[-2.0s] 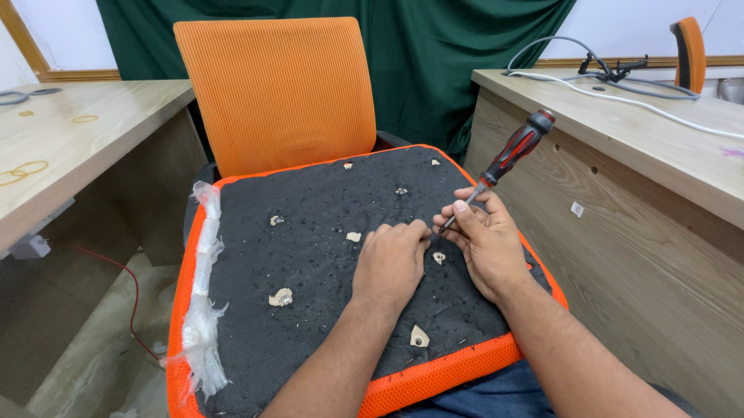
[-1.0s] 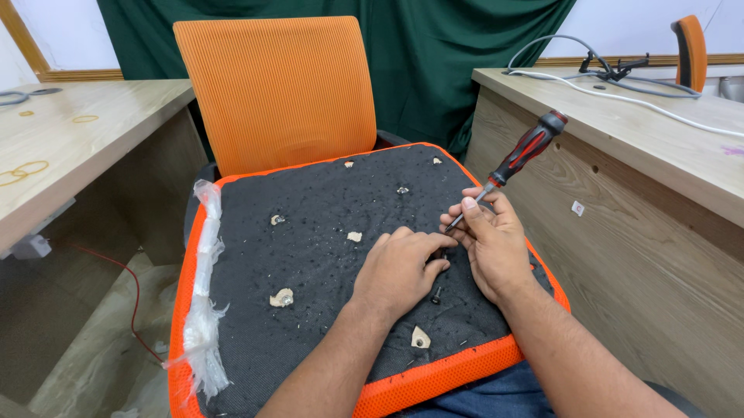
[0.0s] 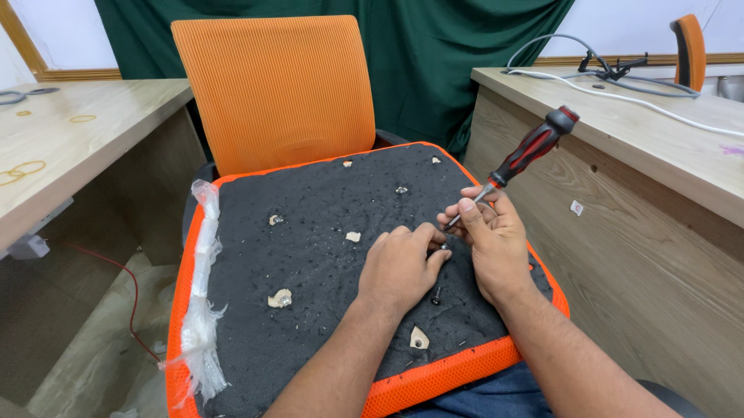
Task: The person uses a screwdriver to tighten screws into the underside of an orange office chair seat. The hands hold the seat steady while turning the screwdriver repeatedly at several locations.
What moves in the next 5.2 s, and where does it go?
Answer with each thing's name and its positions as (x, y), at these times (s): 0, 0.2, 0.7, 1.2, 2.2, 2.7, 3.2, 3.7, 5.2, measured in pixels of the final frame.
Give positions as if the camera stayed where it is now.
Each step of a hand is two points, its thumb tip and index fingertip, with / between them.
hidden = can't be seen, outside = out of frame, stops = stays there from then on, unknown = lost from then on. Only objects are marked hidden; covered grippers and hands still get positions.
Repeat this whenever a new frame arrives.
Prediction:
red and black screwdriver: (514, 165) (499, 166) (473, 170) (463, 168) (454, 163) (457, 164) (461, 164) (468, 169) (461, 165)
left hand: (449, 253)/(440, 242) (451, 254)/(436, 249) (448, 248)/(437, 242) (446, 246)/(437, 243) (432, 274)/(433, 242) (424, 272)/(431, 247) stops
right hand: (467, 204)/(465, 194) (459, 208)/(456, 198) (447, 217)/(445, 206) (445, 217)/(438, 197) (449, 211)/(435, 206) (446, 215)/(437, 202) (443, 212)/(441, 205) (442, 212)/(445, 207) (446, 217)/(440, 196)

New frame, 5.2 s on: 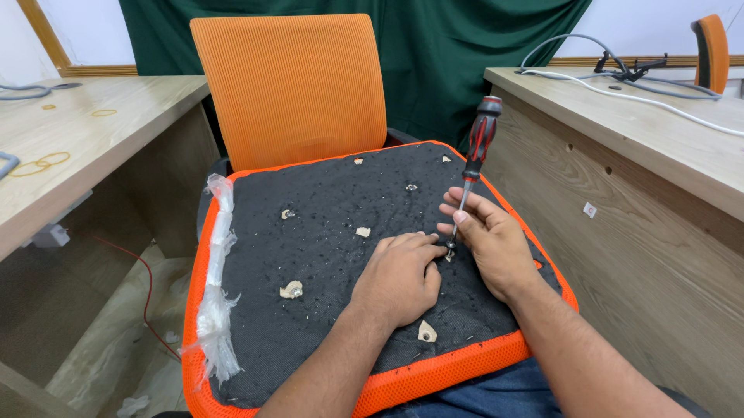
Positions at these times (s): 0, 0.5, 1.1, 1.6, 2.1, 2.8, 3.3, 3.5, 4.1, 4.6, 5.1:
red and black screwdriver: (474, 163) (479, 164) (477, 163) (476, 165) (478, 165) (484, 167) (470, 173) (454, 174) (492, 170) stops
right hand: (458, 214)/(452, 194) (458, 215)/(455, 201) (455, 221)/(456, 201) (458, 218)/(458, 197) (458, 217)/(450, 200) (460, 211)/(454, 202) (449, 218)/(445, 208) (457, 214)/(446, 206) (471, 205)/(457, 204) (467, 208)/(456, 206) (464, 208)/(456, 206)

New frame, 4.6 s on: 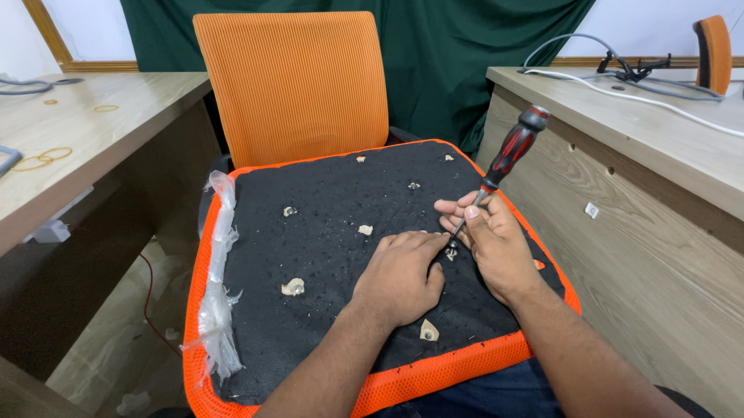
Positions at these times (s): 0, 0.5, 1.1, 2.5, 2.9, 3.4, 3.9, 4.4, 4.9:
red and black screwdriver: (499, 171) (493, 170) (492, 170) stops
left hand: (437, 267)/(443, 237) (436, 267)/(443, 239) (438, 267)/(444, 238) (437, 266)/(446, 252) (437, 267)/(443, 240) (438, 267)/(447, 233) (438, 268)/(446, 235) (441, 266)/(448, 237) (436, 263)/(444, 247)

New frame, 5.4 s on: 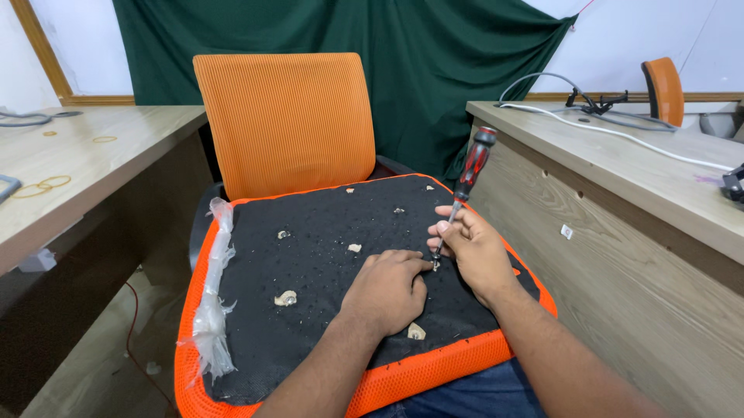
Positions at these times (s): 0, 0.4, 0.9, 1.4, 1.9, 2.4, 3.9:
red and black screwdriver: (464, 187) (468, 185) (473, 198) (481, 196) (474, 193) (481, 189) (452, 183)
left hand: (420, 279)/(428, 267) (415, 281)/(427, 270) (414, 278)/(426, 269) (417, 282)/(431, 252) (415, 282)/(434, 256) (417, 284)/(434, 256) (420, 280)/(431, 263)

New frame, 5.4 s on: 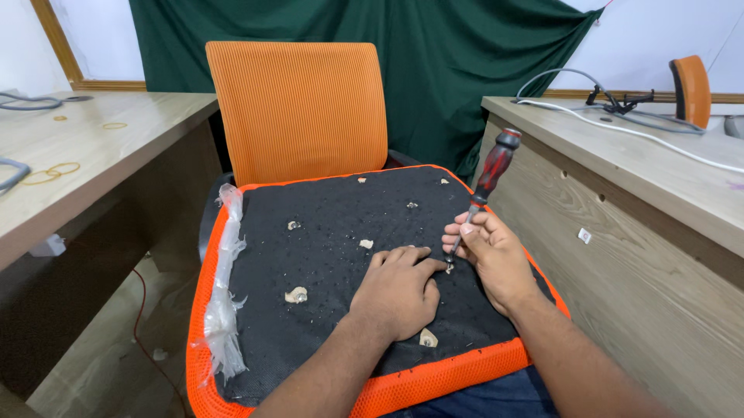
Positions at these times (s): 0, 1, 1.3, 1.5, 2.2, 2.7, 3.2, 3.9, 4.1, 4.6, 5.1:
red and black screwdriver: (484, 190) (474, 191) (474, 190) (475, 191) (474, 190) (478, 190) (470, 189) (465, 190) (463, 189) (464, 189) (471, 189)
right hand: (465, 225)/(456, 219) (458, 228)/(447, 218) (458, 229)/(451, 225) (459, 229)/(447, 220) (458, 228)/(450, 225) (459, 227)/(455, 217) (453, 232)/(448, 224) (449, 233)/(446, 223) (454, 234)/(444, 224) stops

